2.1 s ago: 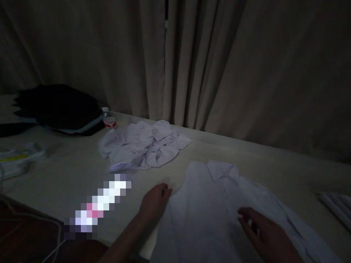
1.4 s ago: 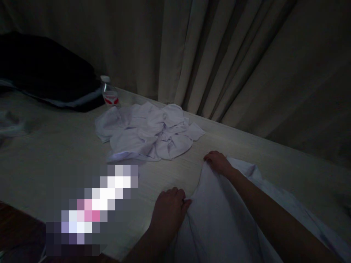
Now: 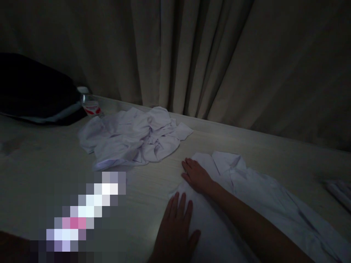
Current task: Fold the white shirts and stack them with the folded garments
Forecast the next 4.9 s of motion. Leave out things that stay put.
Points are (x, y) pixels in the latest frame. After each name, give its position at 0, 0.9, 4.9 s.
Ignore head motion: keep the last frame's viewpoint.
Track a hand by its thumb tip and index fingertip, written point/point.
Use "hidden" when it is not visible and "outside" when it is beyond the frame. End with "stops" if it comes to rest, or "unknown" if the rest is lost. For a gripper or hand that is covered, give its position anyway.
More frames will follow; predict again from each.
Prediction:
white collared button-up shirt: (241, 226) (247, 240) outside
right hand: (182, 175)/(182, 163) outside/(233, 238) unknown

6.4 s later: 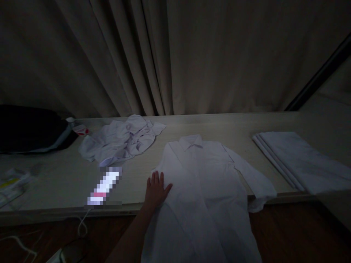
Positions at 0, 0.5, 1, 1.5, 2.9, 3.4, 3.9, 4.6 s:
white collared button-up shirt: (200, 201) (200, 200) (197, 193) (199, 185) (195, 172) (193, 174) (195, 171) (194, 175)
left hand: (171, 185)/(162, 173) (171, 184)/(162, 172) (178, 188)/(173, 176) (177, 189)/(172, 176) (240, 177)/(236, 166) (236, 174)/(234, 165) (238, 179)/(239, 167) (238, 181)/(238, 168)

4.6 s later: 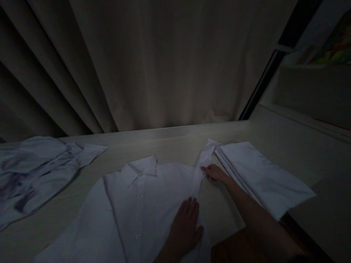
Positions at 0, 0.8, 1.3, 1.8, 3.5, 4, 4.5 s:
white collared button-up shirt: (140, 230) (139, 230) (139, 230) (138, 231) outside (141, 231) (141, 222)
left hand: (201, 228)/(200, 205) (202, 229)/(200, 204) (204, 230)/(201, 205) (203, 230)/(201, 207) (210, 231)/(203, 203) (207, 232)/(202, 203) (204, 232)/(202, 202)
right hand: (201, 168)/(206, 175) (198, 163)/(199, 163) (200, 153)/(200, 155) (203, 140)/(204, 141) unknown

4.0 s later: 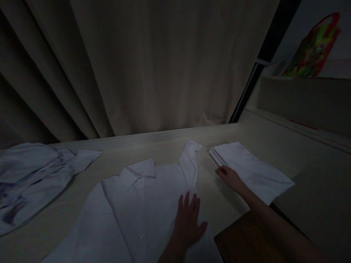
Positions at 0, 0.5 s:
right hand: (216, 171)/(216, 173) (190, 154)/(190, 153)

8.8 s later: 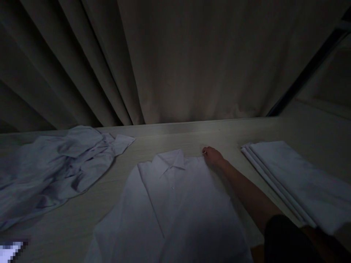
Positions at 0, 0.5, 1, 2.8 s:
right hand: (204, 153)/(202, 153) (199, 154)/(201, 156) (229, 185)/(227, 187) unknown

